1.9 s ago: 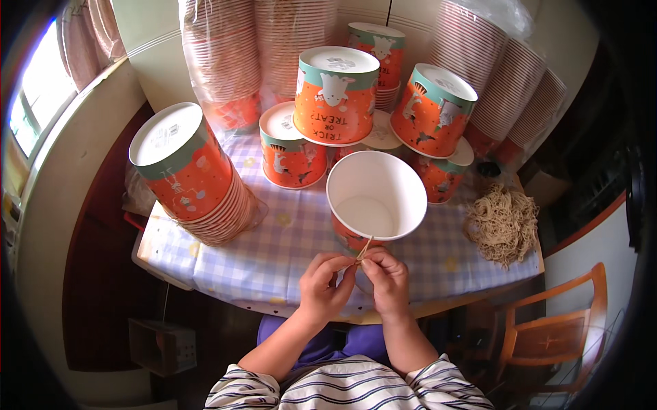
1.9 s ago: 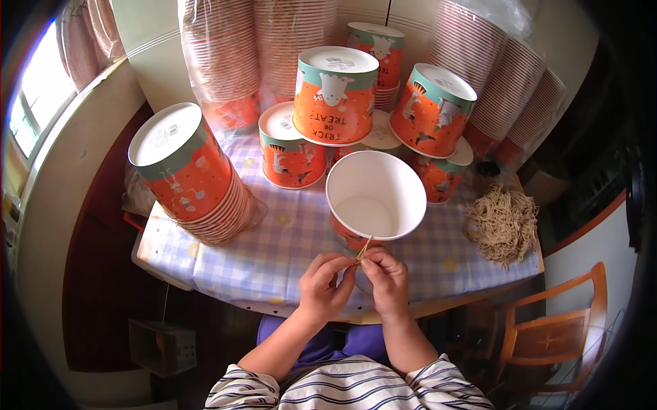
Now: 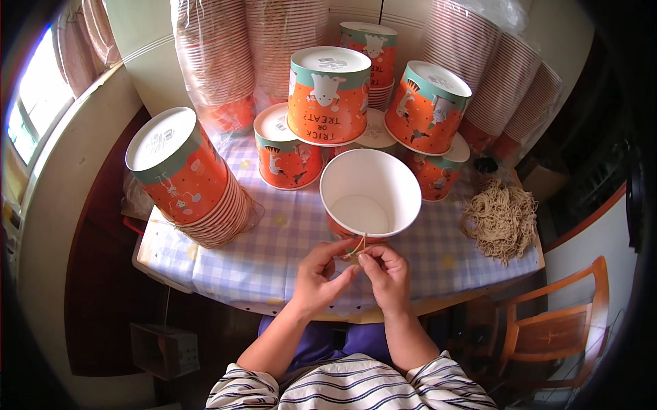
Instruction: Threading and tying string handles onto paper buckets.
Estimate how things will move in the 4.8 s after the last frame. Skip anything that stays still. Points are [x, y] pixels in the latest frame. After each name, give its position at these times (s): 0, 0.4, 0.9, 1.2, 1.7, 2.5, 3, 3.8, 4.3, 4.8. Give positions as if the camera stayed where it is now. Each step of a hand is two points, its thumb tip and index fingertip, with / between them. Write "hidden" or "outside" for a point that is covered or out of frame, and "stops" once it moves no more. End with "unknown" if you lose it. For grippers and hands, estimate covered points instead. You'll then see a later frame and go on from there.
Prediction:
left hand: [352, 264]/[350, 248] [349, 260]/[346, 257] [346, 261]/[343, 257] [345, 265]/[344, 254] [342, 260]/[342, 259] [337, 267]/[340, 264] [340, 276]/[338, 273] [343, 283]/[345, 279] [347, 294]/[349, 288] [355, 254]/[357, 250]
right hand: [361, 254]/[361, 254] [364, 252]/[362, 253] [361, 254]/[359, 254] [359, 253]/[358, 254] [360, 253]/[359, 254] [365, 250]/[362, 249] [345, 264]/[346, 262] [355, 252]/[353, 250] [356, 260]/[352, 254] [360, 260]/[353, 258]

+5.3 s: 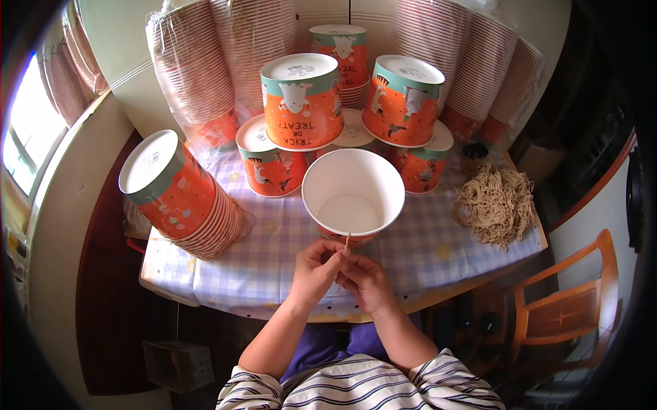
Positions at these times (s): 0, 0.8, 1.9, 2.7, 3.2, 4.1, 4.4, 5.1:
orange paper bucket with white interior: [353, 197] [353, 197] [353, 197] [382, 202] [383, 204] [369, 207] stops
piece of beige string: [346, 248] [345, 244] [346, 256] [351, 273] [349, 273] [351, 282] [357, 279] [343, 310]
left hand: [345, 249]/[345, 250] [346, 236]/[341, 241] [341, 270]/[346, 262] [298, 301]/[307, 309] [291, 296]/[299, 305] [338, 274]/[355, 291] [328, 283]/[349, 298] [335, 324]/[343, 333]
right hand: [344, 259]/[338, 261] [332, 278]/[328, 276] [343, 287]/[343, 278] [421, 230]/[416, 226] [431, 217]/[422, 224] [349, 296]/[341, 275] [366, 273]/[369, 270] [340, 339]/[320, 306]

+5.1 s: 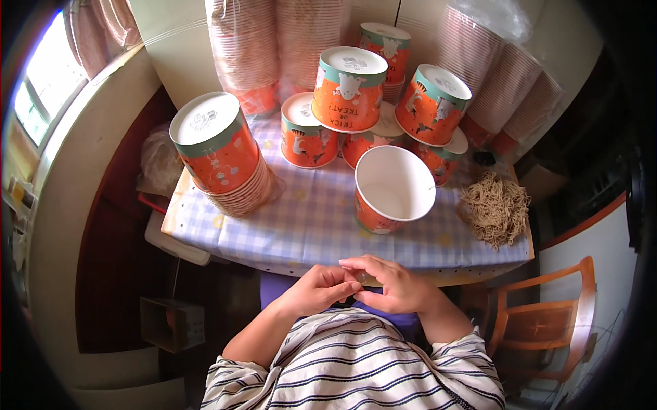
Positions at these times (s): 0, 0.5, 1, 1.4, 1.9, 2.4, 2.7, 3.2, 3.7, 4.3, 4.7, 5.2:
orange paper bucket with white interior: [393, 190] [393, 190] [393, 190] [393, 190] [393, 190] [393, 190] [393, 190] [391, 188] [377, 212] [372, 214] [377, 210] [382, 206]
piece of beige string: [363, 271] [355, 275] [359, 268] [358, 280] [360, 271] [371, 268] [380, 258] [416, 165] hidden hidden hidden hidden
left hand: [355, 283]/[358, 292] [344, 269]/[353, 279] [352, 272]/[356, 275] [351, 280]/[353, 284] [351, 274]/[352, 275] [363, 270]/[364, 268] [373, 261]/[374, 259] [356, 189]/[342, 180] [340, 189]/[340, 185] [340, 189]/[335, 189] [347, 174]/[333, 188] [347, 189]/[336, 189]
right hand: [358, 296]/[346, 264] [363, 277]/[362, 273] [366, 274]/[365, 268] [365, 285]/[367, 279] [367, 275]/[370, 270] [378, 270]/[381, 264] [387, 262]/[393, 254] [411, 171]/[412, 168] [404, 185]/[405, 184] [401, 185]/[403, 185] [402, 181]/[404, 180] [397, 175]/[399, 174]

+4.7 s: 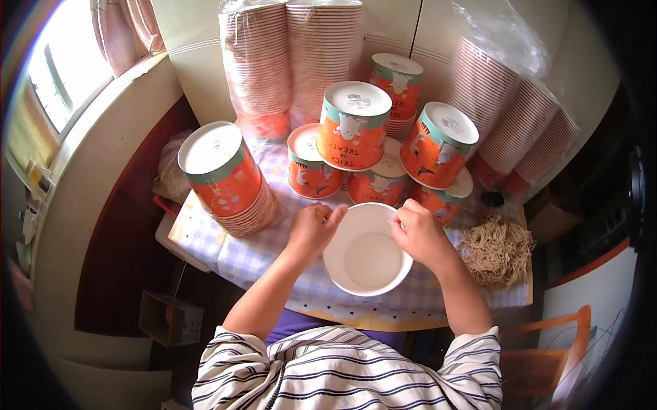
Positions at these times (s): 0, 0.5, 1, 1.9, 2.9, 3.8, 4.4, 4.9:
orange paper bucket with white interior: [368, 249] [374, 245] [373, 244] [372, 243] [379, 256] [396, 241] [396, 238] [393, 245]
piece of beige string: hidden hidden hidden [401, 221] [397, 234] [408, 223] stops
left hand: [344, 211]/[330, 221] [342, 225]/[332, 223] [330, 206]/[327, 217] [328, 221]/[333, 218] [331, 259]/[334, 259] [344, 268]/[349, 273] [345, 262]/[352, 265] [355, 272]/[359, 268]
right hand: [396, 223]/[398, 222] [393, 216]/[395, 215] [392, 215]/[394, 214] [349, 222]/[347, 222] [340, 278]/[349, 259] [382, 267]/[369, 258] [371, 269]/[370, 267] [348, 256]/[341, 254]

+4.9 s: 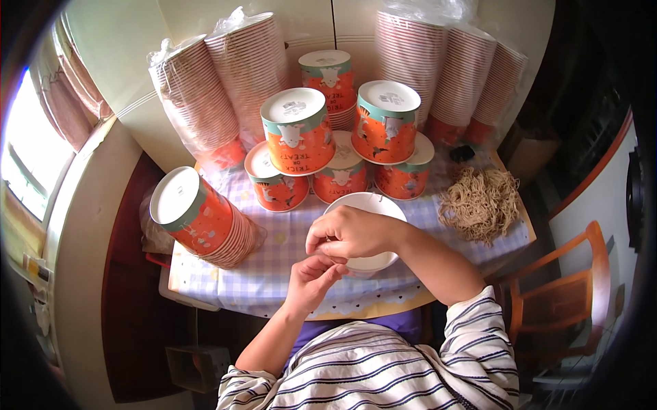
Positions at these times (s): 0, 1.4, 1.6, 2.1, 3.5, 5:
orange paper bucket with white interior: [366, 232] [358, 233] [357, 229] [348, 226] stops
piece of beige string: [374, 201] [343, 244] [334, 241] [328, 238] [335, 236] [334, 236]
left hand: [340, 268]/[343, 263] [326, 282]/[323, 278] [328, 280]/[327, 276] [331, 279]/[328, 274] stops
right hand: [324, 255]/[319, 255] [340, 291]/[344, 285] [346, 284]/[347, 278] [345, 276]/[345, 268] [343, 272]/[338, 269] [346, 270]/[342, 268]

